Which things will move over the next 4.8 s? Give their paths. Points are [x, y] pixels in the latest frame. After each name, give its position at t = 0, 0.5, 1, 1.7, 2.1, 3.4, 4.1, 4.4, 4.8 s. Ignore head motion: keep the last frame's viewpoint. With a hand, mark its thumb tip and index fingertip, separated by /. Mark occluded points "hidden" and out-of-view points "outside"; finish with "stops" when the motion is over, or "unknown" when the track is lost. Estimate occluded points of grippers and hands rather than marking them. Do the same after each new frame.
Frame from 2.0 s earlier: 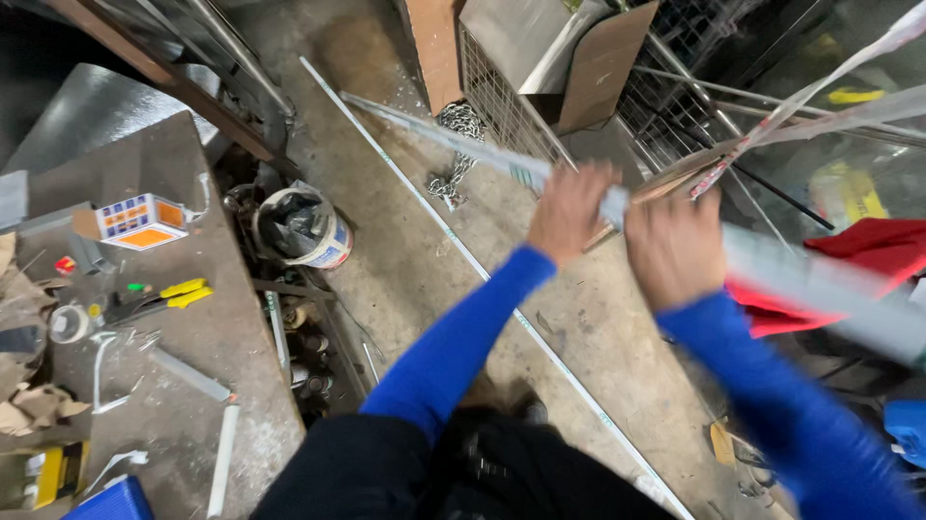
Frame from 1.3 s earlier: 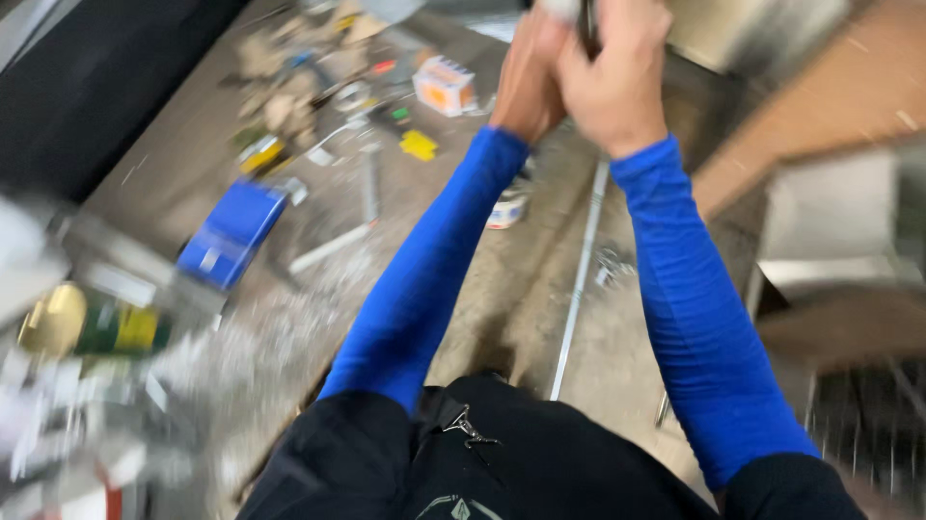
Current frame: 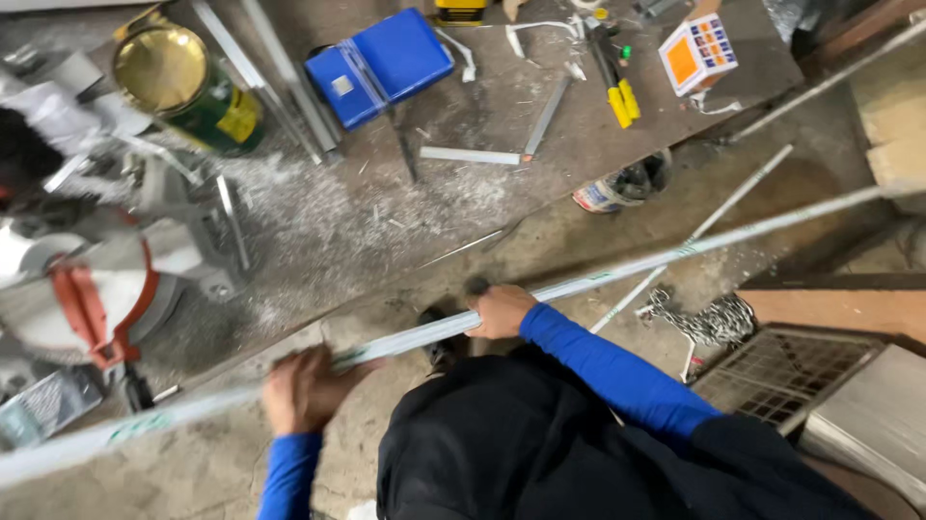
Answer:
long aluminium bar: [456, 325] [453, 300] [377, 316] [371, 221] [389, 200] [561, 142] [480, 143] [431, 195] [431, 195]
small white, orange and blue box: [697, 53] [697, 53] [697, 53] [697, 53] [697, 53] [723, 68] [714, 116] stops
left hand: [372, 368]/[325, 371] [202, 426]/[159, 435] unknown
right hand: [466, 330]/[471, 304] [413, 343]/[426, 318] [330, 358]/[337, 330] [313, 273]/[316, 251] [411, 203]/[410, 178] [699, 102]/[758, 72] [919, 121]/[854, 151] [706, 215]/[669, 219] [572, 240]/[548, 222]

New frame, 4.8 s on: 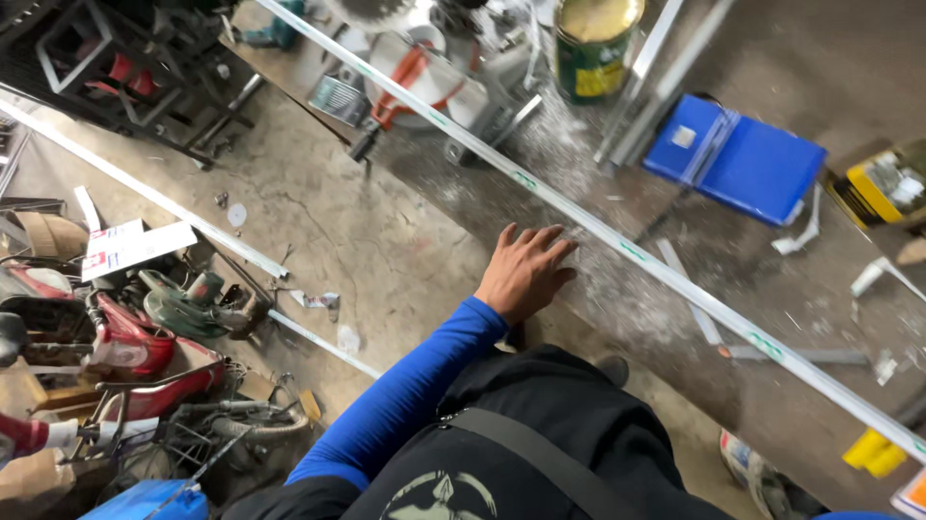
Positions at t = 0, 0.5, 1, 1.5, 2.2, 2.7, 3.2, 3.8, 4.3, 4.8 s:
long aluminium bar: [593, 224] [607, 233] [607, 224] [542, 189] [462, 137] [381, 108] [398, 138] [326, 74] [298, 62] [297, 62]
left hand: [569, 276]/[572, 244] [527, 280]/[527, 259] [490, 198]/[486, 198] [496, 212]/[499, 207] [319, 133]/[320, 130] [277, 103]/[277, 97] [219, 90]/[222, 87] [206, 24]/[211, 30] stops
right hand: [634, 349]/[640, 322] [602, 240]/[625, 214] [658, 261]/[671, 254] [550, 217]/[573, 184] [486, 164]/[494, 142] [301, 118]/[302, 95] [328, 84]/[328, 74] [263, 64]/[264, 41] [258, 66]/[261, 37] [264, 78]/[270, 39]

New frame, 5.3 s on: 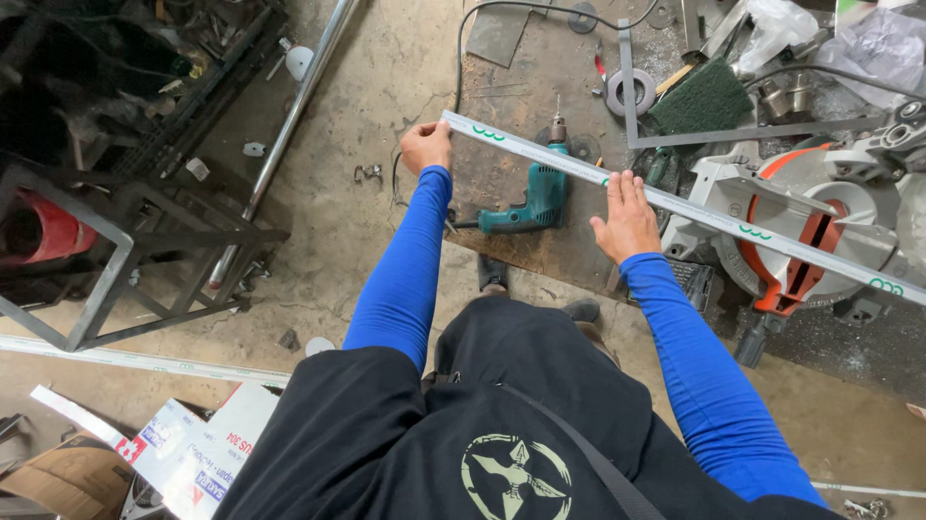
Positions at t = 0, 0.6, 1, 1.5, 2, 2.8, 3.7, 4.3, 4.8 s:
long aluminium bar: [846, 269] [848, 263] [871, 278] [849, 272] [894, 290] outside outside outside outside
white protective film strip: hidden [487, 138] [590, 181] [619, 196] [694, 238] [781, 261] [876, 340] outside outside
left hand: [442, 121]/[438, 127] [455, 129]/[451, 134] [642, 246]/[642, 229] [574, 188]/[583, 158] [540, 157]/[546, 151] [675, 234]/[687, 209] [690, 230]/[696, 224] [816, 298]/[842, 267] [819, 294]/[830, 291]
right hand: [595, 221]/[618, 173] [590, 223]/[614, 173] [579, 221]/[617, 175] [595, 186]/[595, 167] [718, 245]/[700, 235] [740, 274]/[746, 267] [919, 384]/[924, 379] outside outside

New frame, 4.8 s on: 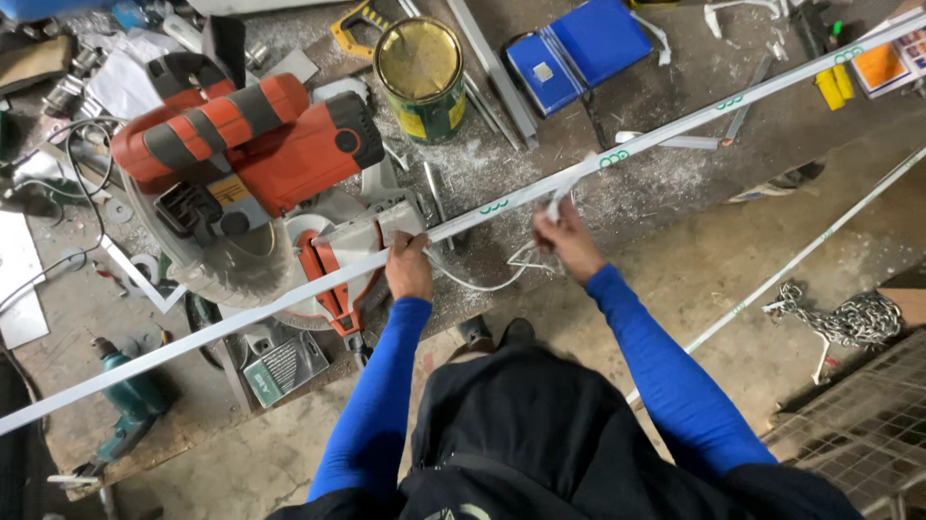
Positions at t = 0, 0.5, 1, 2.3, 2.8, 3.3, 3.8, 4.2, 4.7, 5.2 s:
long aluminium bar: [485, 212] [477, 222] [499, 220] [466, 218] [470, 226] [450, 234] [462, 206] [472, 218] [480, 224] [534, 218]
white protective film strip: [535, 238] [456, 256] [541, 240] [559, 165] [568, 172] [863, 100] [774, 92] [698, 129] [884, 87] [812, 125]
left hand: [421, 252]/[428, 241] [420, 256]/[420, 219] [423, 253]/[421, 244] [520, 211]/[521, 194] [523, 209]/[520, 198] [497, 218]/[495, 209] [617, 184]/[603, 158] [644, 176]/[642, 158] [653, 175]/[653, 164] [759, 168]/[764, 146]
right hand: [542, 216]/[545, 205] [449, 264]/[456, 251] [535, 236]/[535, 238] [564, 207]/[560, 191] [594, 186]/[588, 182] [894, 115]/[904, 97] [769, 121]/[784, 89] [688, 173]/[683, 152] [912, 111]/[910, 95] [848, 144]/[834, 118]

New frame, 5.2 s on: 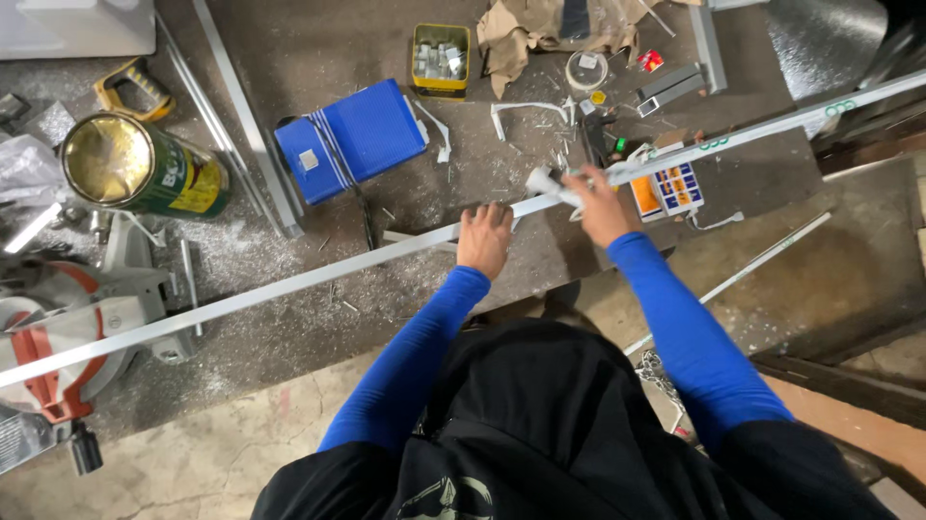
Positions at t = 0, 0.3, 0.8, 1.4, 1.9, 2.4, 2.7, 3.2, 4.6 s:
long aluminium bar: [239, 302] [251, 298] [291, 271] [338, 251] [355, 259] [374, 250] [377, 248] [341, 273] [348, 268]
white protective film strip: [557, 188] [611, 182] [743, 145] [729, 132] [697, 138] [869, 124] [820, 119] [678, 155] [740, 163]
left hand: [503, 233]/[506, 211] [533, 218]/[538, 194] [531, 211]/[532, 193] [634, 209]/[639, 174] [652, 196]/[658, 172] [650, 205]/[648, 184] [634, 189]/[634, 169] [548, 222]/[544, 216] [608, 225]/[597, 191]
right hand: [591, 206]/[573, 182] [589, 202]/[583, 194] [757, 163]/[749, 142] [697, 170]/[700, 138] [711, 166]/[706, 152] [851, 137]/[861, 128] [777, 167]/[798, 121] [666, 206]/[662, 193] [758, 176]/[761, 150]

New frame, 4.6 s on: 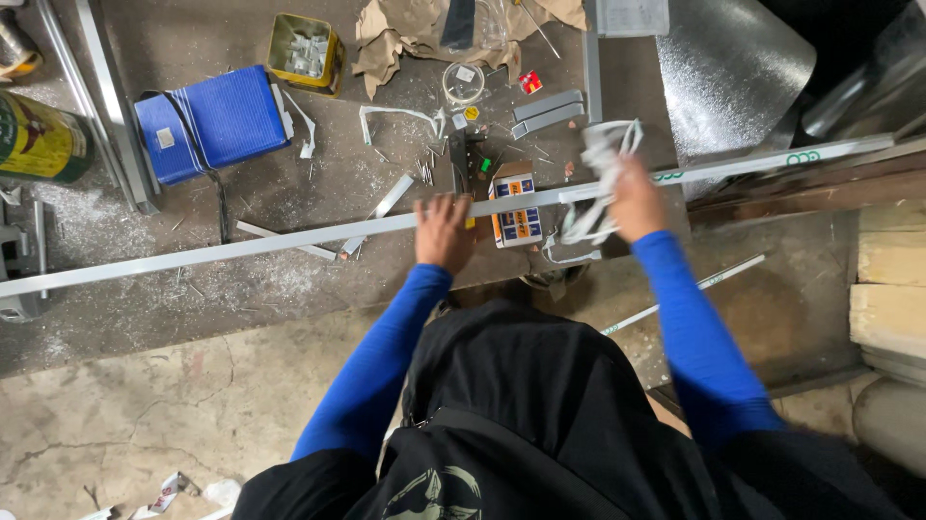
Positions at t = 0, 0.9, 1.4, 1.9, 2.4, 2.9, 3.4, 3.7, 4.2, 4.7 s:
long aluminium bar: [174, 260] [145, 261] [156, 265] [142, 258] [135, 269] [159, 268] [164, 276] [172, 268] [164, 273] [150, 281]
white protective film strip: [603, 173] [681, 185] [616, 156] [595, 160] [603, 167] [612, 160] [631, 161] [619, 167] [708, 158] [610, 214]
left hand: [475, 228]/[462, 193] [418, 219]/[418, 204] [501, 213]/[503, 190] [433, 216]/[436, 202] [486, 220]/[488, 193] [525, 206]/[526, 197] [509, 213]/[507, 199] [549, 214]/[553, 193] [533, 213]/[536, 200] [533, 214]/[537, 200]
right hand: [620, 188]/[621, 162] [702, 164]/[706, 160] [599, 204]/[595, 183] [607, 194]/[607, 184] [578, 202]/[591, 183] [610, 187]/[615, 179] [640, 197]/[641, 179] [595, 210]/[605, 189] [745, 157]/[747, 160] unknown

